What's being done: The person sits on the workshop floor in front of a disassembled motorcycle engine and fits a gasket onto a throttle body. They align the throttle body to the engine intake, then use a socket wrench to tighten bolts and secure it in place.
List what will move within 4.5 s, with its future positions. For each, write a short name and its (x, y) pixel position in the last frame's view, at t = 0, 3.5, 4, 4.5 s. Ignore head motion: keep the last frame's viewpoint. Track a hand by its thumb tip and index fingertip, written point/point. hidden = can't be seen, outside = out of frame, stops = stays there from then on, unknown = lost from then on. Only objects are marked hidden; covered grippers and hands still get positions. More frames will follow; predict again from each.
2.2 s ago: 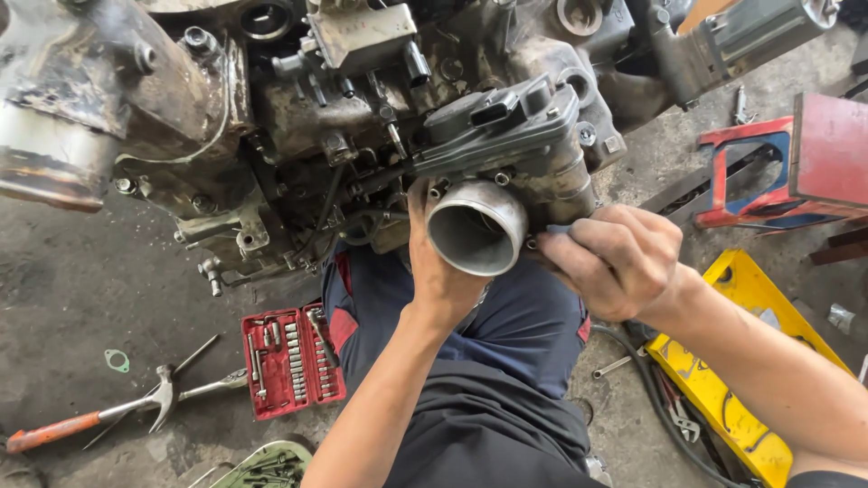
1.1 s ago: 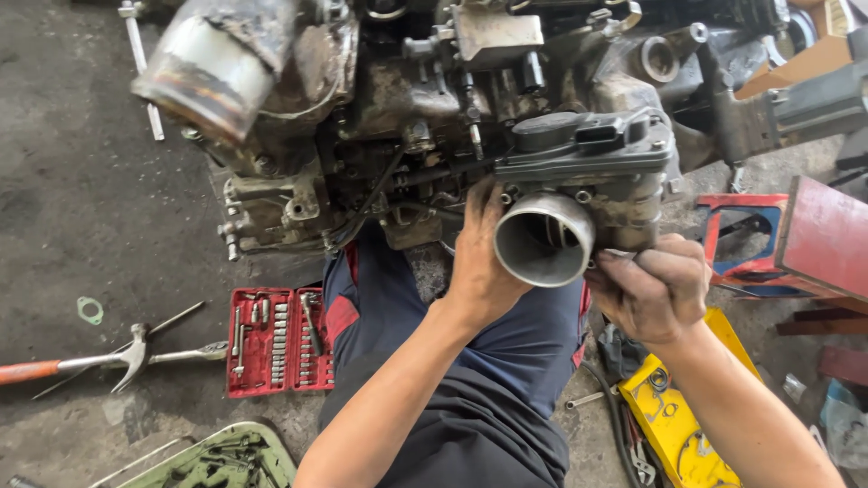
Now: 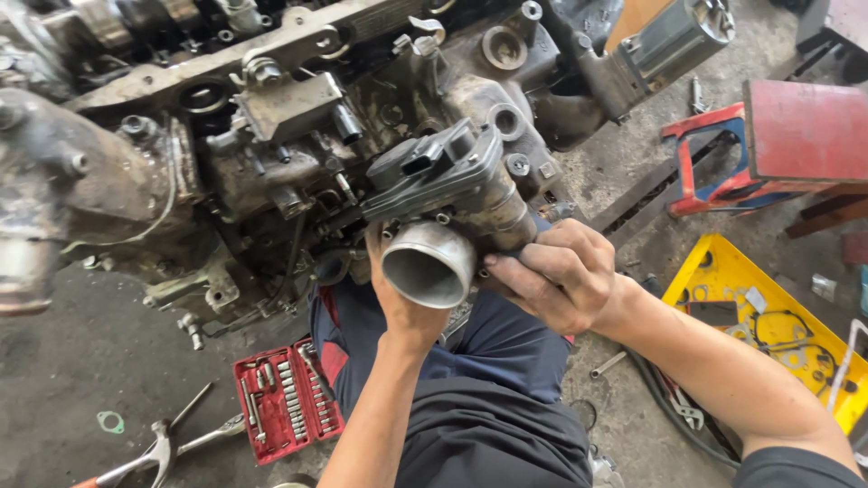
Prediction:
metal throttle body: (445, 217) (455, 232) (459, 236) (415, 238)
left hand: (463, 255)/(450, 235) (494, 266)/(408, 202) (497, 270)/(408, 201) (479, 273)/(404, 210)

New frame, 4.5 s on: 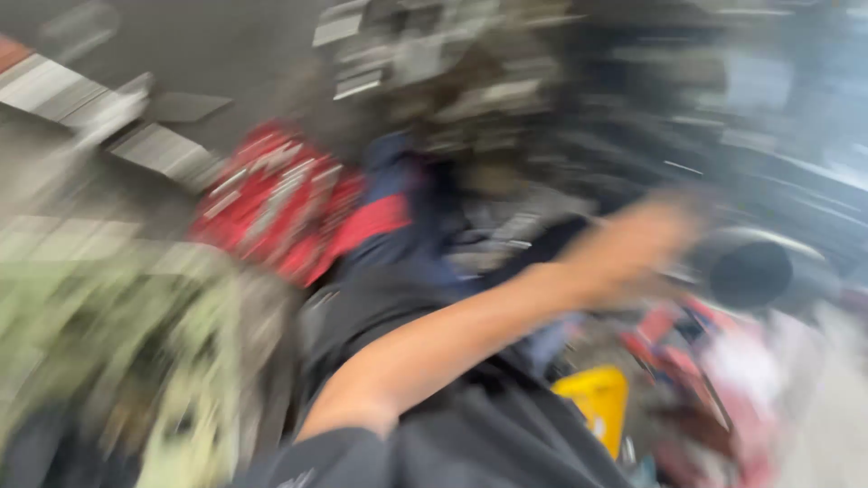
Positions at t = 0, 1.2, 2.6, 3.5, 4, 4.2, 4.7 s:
metal throttle body: (753, 244) (737, 283) (697, 288) (703, 294) (745, 277) (761, 289) (756, 275)
left hand: (688, 299)/(722, 207) (690, 277)/(742, 192) (697, 237)/(719, 216) (681, 212)/(731, 216) (663, 215)/(738, 225) (688, 255)/(710, 213) (670, 292)/(689, 260)
right hand: (700, 296)/(842, 184) (719, 298)/outside (693, 313)/(693, 311) (678, 261)/(695, 247) (694, 295)/(761, 291) (689, 302)/(854, 302) (681, 295)/(850, 289)

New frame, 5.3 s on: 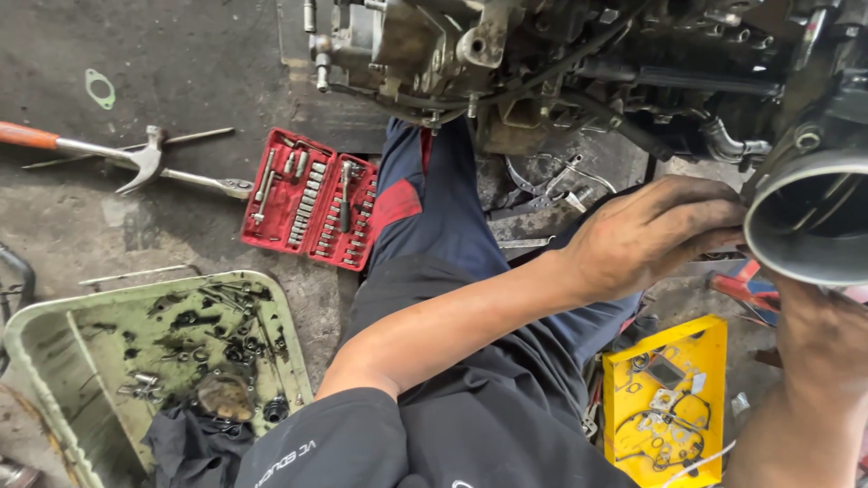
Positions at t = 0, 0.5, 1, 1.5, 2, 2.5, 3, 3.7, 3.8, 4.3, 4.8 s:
metal throttle body: (821, 176) (810, 156) (812, 152) outside outside (830, 159) stops
small ratchet wrench with black handle: (346, 195) (346, 195) (346, 195) (346, 195) (346, 195) (346, 195) (347, 177) (426, 285) (438, 287) (516, 298) (562, 280)
left hand: (728, 246)/(741, 205) (734, 239)/(735, 209) (738, 240)/(736, 204) (733, 234)/(732, 205) (737, 226)/(740, 199) (406, 178)/(404, 166) (360, 179)/(342, 172) (392, 293)/(398, 257) (404, 291)/(407, 263) (420, 302)/(433, 280) (272, 167)/(252, 152)
right hand: (773, 246)/(768, 219) (762, 249)/(763, 221) (762, 241)/(771, 222) (763, 240)/outside (771, 249)/outside (754, 322)/(758, 318) (652, 307)/(651, 300) (431, 230)/(423, 272) (449, 236)/(432, 272) (517, 297)/(502, 306) (579, 250)/(558, 261)

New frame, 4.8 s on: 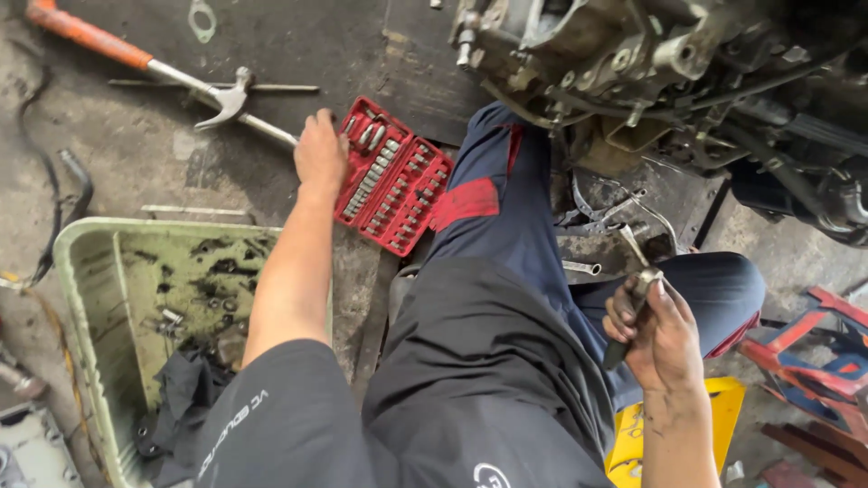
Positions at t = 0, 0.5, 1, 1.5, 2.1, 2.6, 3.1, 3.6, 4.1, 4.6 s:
small ratchet wrench with black handle: (633, 309) (628, 307) (615, 295) (607, 291) (613, 289) (590, 328) (636, 346) (667, 329) (693, 322) (760, 414)
steel socket extension bar: (347, 127) (338, 144) (329, 160) (330, 157) (312, 144) (549, 258) (630, 282) (676, 266) (668, 269) (714, 381)
left hand: (345, 135)/(330, 116) (339, 140)/(341, 118) (328, 173)/(313, 162) (335, 168)/(317, 171) (325, 145)/(322, 158) (559, 233)/(554, 259) (658, 266)/(639, 307) (709, 258)/(679, 290) (683, 256)/(661, 283) (664, 362)/(674, 343)
right hand: (661, 283)/(633, 289) (649, 280)/(628, 284) (637, 264)/(616, 274) (624, 260)/(608, 271) (634, 259)/(610, 266) (586, 336)/(582, 317) (629, 364)/(653, 336) (667, 343)/(683, 311) (700, 328)/(686, 300) (722, 393)/(730, 388)

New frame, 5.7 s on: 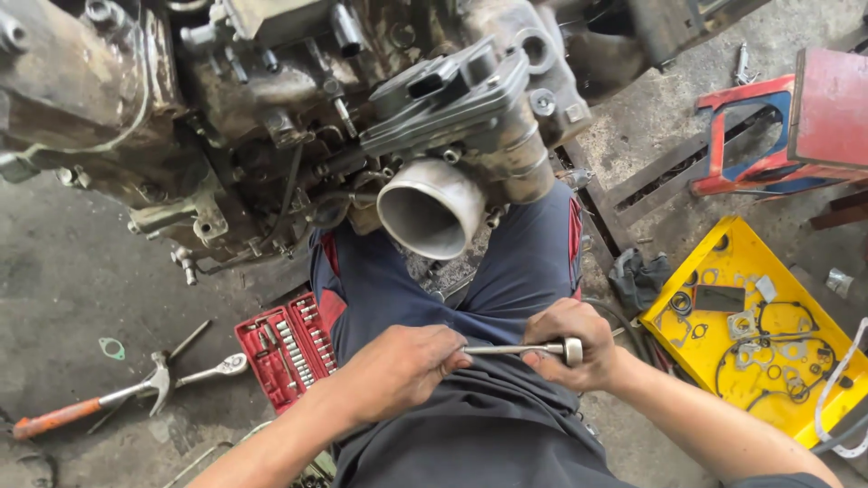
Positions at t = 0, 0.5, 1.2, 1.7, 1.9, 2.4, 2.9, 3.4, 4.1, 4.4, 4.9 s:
small ratchet wrench with black handle: (572, 351) (550, 448) (307, 469) (350, 400) (357, 424) (399, 447) (287, 361) (293, 377) (279, 348) (336, 429) (374, 433)
steel socket extension bar: (513, 350) (510, 350) (398, 382) (410, 315) (413, 325) (426, 328) (421, 309) (434, 341) (419, 345) (387, 344) (402, 336)
left hand: (454, 368)/(456, 357) (486, 332)/(509, 279) (368, 427)/(330, 406) (400, 350)/(370, 349) (400, 361)/(375, 365) (427, 375)/(404, 382) (412, 382)/(415, 371) (445, 380)/(413, 367) (445, 377)/(399, 352) (377, 378)/(352, 356) (355, 424)/(380, 381)
right hand: (526, 357)/(533, 349) (528, 462)/(501, 372) (488, 338)/(454, 324) (489, 244)/(496, 222) (486, 246)/(491, 223) (474, 248)/(491, 222) (476, 249)/(492, 224) (462, 319)/(440, 310) (443, 310)/(433, 295) (432, 299)/(432, 285) (437, 295)/(428, 290)

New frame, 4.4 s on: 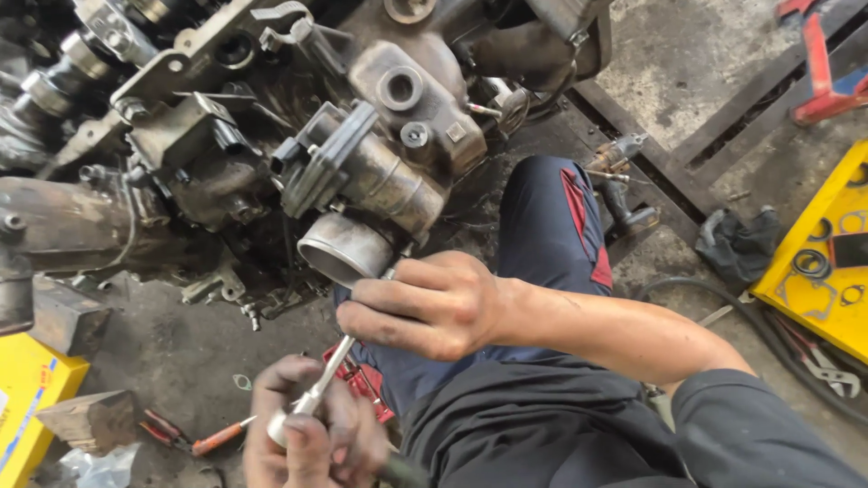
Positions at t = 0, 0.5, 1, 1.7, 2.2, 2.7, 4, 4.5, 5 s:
small ratchet wrench with black handle: (305, 436) (328, 438) (369, 418) (376, 401) (419, 396) (352, 401) (353, 437) (357, 439) (348, 450)
steel socket extension bar: (335, 362) (344, 353) (373, 324) hidden hidden (374, 336) (350, 349) (354, 322) (346, 312)
left hand: (337, 391)/(325, 374) (298, 431)/(345, 393) (279, 384)/(357, 349) (375, 324)/(363, 309) (385, 319)/(379, 305) (404, 312)/(397, 303) (411, 294)/(398, 293) (333, 436)/(286, 399) (233, 466)/(315, 395)
right hand: (366, 318)/(351, 307) (378, 313)/(350, 312) (400, 462)/(378, 370) (366, 430)/(363, 356) (419, 428)/(400, 335) (333, 429)/(336, 348) outside/(389, 438) outside/(389, 428) outside/(407, 476)

